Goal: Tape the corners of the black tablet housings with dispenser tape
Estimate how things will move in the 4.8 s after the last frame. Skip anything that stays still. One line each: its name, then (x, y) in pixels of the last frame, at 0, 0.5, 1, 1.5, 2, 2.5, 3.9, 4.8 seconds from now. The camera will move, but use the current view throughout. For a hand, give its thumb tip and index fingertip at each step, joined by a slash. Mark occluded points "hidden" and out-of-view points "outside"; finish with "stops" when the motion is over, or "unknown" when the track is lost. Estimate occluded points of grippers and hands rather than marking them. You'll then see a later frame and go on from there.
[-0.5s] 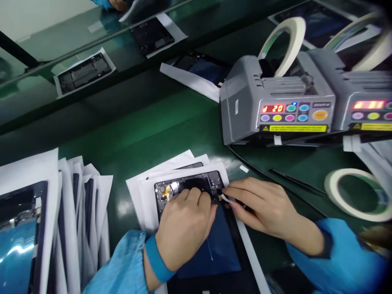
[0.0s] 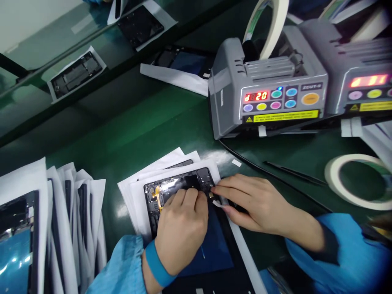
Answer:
short white tape piece: (217, 203) (218, 207) (219, 209) (214, 211) (220, 217) (210, 190) (209, 189) (205, 189)
left hand: (200, 201)/(203, 199) (208, 203)/(209, 200) (211, 205)/(213, 197) (203, 198)/(205, 195) (202, 215)/(205, 194) (201, 217)/(205, 195) (200, 215)/(204, 196) (194, 213)/(203, 194)
right hand: (223, 201)/(213, 192) (225, 203)/(213, 192) (223, 203)/(207, 189) (221, 207)/(209, 192) (224, 211)/(212, 198) (214, 191)/(211, 189) (212, 193)/(211, 191) (227, 208)/(215, 193)

